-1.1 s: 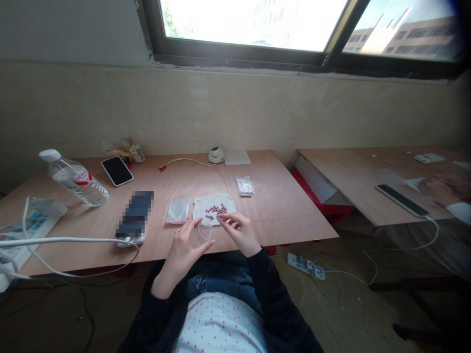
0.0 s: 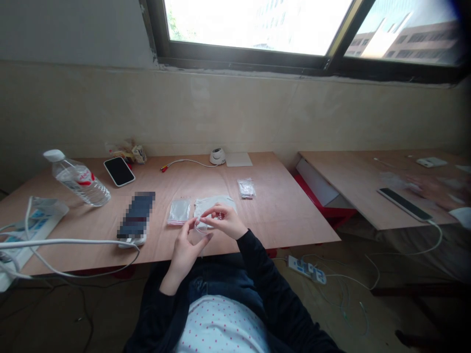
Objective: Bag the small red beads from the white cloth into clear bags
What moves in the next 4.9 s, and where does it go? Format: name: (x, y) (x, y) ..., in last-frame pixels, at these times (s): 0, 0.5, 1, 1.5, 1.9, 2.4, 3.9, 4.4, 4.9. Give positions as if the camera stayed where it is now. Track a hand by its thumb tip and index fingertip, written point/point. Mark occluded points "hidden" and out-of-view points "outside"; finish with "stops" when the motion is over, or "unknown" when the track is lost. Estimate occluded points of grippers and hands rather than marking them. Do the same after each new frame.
small clear zip bag: (199, 231) (199, 232) (198, 232) (198, 231) (198, 230) (197, 229) (200, 233) (197, 231) (201, 243)
left hand: (209, 235)/(200, 220) (208, 234)/(198, 219) (208, 234)/(198, 219) (207, 234)/(197, 219) (207, 234)/(197, 219) (206, 232)/(197, 218) (208, 239)/(201, 218) (200, 232)/(199, 216) (200, 230)/(205, 225)
right hand: (203, 218)/(203, 216) (210, 217)/(210, 217) (205, 212)/(204, 211) (212, 219)/(212, 219) (209, 212)/(209, 214) (205, 213)/(204, 213) (211, 219)/(213, 215) (209, 219)/(204, 213) (210, 225)/(209, 226)

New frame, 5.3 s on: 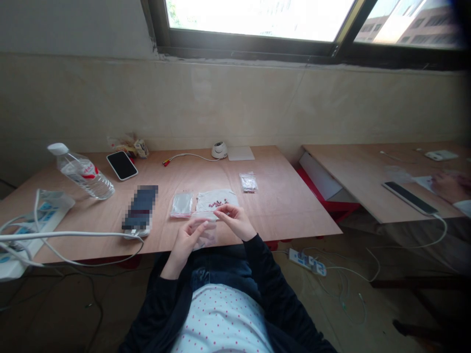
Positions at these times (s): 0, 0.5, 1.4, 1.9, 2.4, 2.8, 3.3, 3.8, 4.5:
small clear zip bag: (206, 231) (209, 225) (209, 226) (209, 229) (210, 231) (212, 231) (213, 234) (217, 233) (239, 231)
left hand: (209, 227)/(210, 221) (206, 222)/(207, 217) (202, 220)/(202, 219) (207, 225)/(208, 223) (207, 225)/(208, 222) (207, 225)/(208, 224) (211, 227)/(214, 225) (210, 227)/(212, 227) (206, 224)/(208, 218)
right hand: (215, 213)/(215, 215) (218, 212)/(217, 213) (218, 219)/(217, 222) (215, 222)/(215, 223) (214, 222)/(214, 224) (213, 224)/(214, 226) (212, 228)/(215, 233) (214, 227)/(226, 240) (236, 221)/(233, 222)

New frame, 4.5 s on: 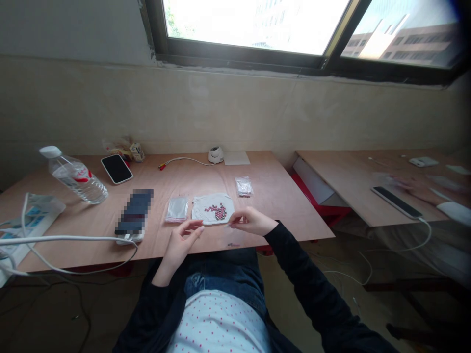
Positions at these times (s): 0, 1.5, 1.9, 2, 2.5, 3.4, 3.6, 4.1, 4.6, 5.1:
small clear zip bag: (234, 236) (242, 185) (241, 185) (240, 184) (243, 187) stops
small clear zip bag: hidden hidden hidden hidden (176, 209) (200, 218) (202, 219) (203, 223) stops
left hand: (202, 229)/(203, 223) (176, 219)/(167, 216) (176, 220)/(168, 218) (175, 220)/(167, 217) (172, 218)/(170, 213) (202, 220)/(205, 215) (204, 224)/(206, 222) (205, 228)/(206, 229) stops
right hand: (232, 226)/(229, 227) (243, 184)/(249, 171) (240, 195)/(249, 178) (240, 195)/(249, 178) (225, 199)/(231, 184) (204, 215)/(199, 217) (207, 217)/(202, 219) (209, 224)/(200, 223) stops

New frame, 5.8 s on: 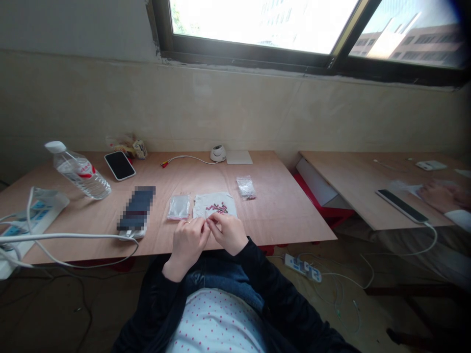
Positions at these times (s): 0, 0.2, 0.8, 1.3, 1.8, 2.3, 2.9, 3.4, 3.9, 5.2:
small clear zip bag: (207, 225) (207, 225) (213, 228) (215, 235) (210, 238) (199, 224) (198, 224) stops
left hand: (207, 225)/(205, 232) (205, 225)/(204, 233) (212, 231)/(211, 238) (215, 239)/(215, 239) (215, 246)/(217, 224) (206, 230)/(198, 211) stops
right hand: (209, 222)/(209, 225) (210, 221)/(210, 225) (216, 231)/(211, 228) (215, 239)/(213, 229) (218, 232)/(214, 228) (208, 207)/(207, 207) (203, 206)/(202, 204) (209, 208)/(209, 207) (207, 205)/(206, 202) (211, 206)/(215, 206)

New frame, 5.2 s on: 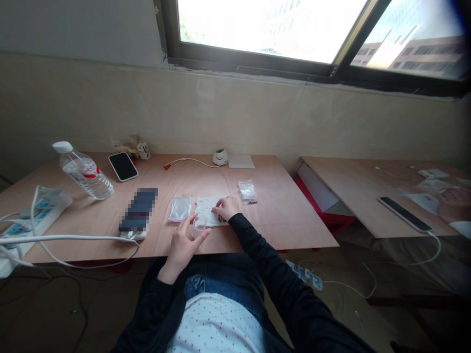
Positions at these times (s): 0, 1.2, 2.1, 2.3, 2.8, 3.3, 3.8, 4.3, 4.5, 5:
small clear zip bag: (198, 227) (205, 238) (212, 239) (212, 238) (212, 236) (211, 236) (211, 238) (211, 237) (210, 238) (216, 245)
left hand: (206, 232)/(198, 215) (201, 226)/(199, 225) (204, 227)/(204, 229) (204, 229)/(205, 230) (205, 229)/(206, 228) (206, 229)/(206, 229) (208, 231)/(210, 230) (208, 230)/(207, 229) (208, 230)/(207, 231) (212, 235)/(211, 240)
right hand: (213, 209)/(217, 209) (208, 233)/(206, 231) (221, 224)/(220, 225) (222, 224)/(221, 226) (221, 226)/(220, 226) (217, 229)/(217, 228) (215, 232)/(212, 231) (215, 229)/(214, 230) (215, 232)/(214, 233) (214, 238)/(216, 246)

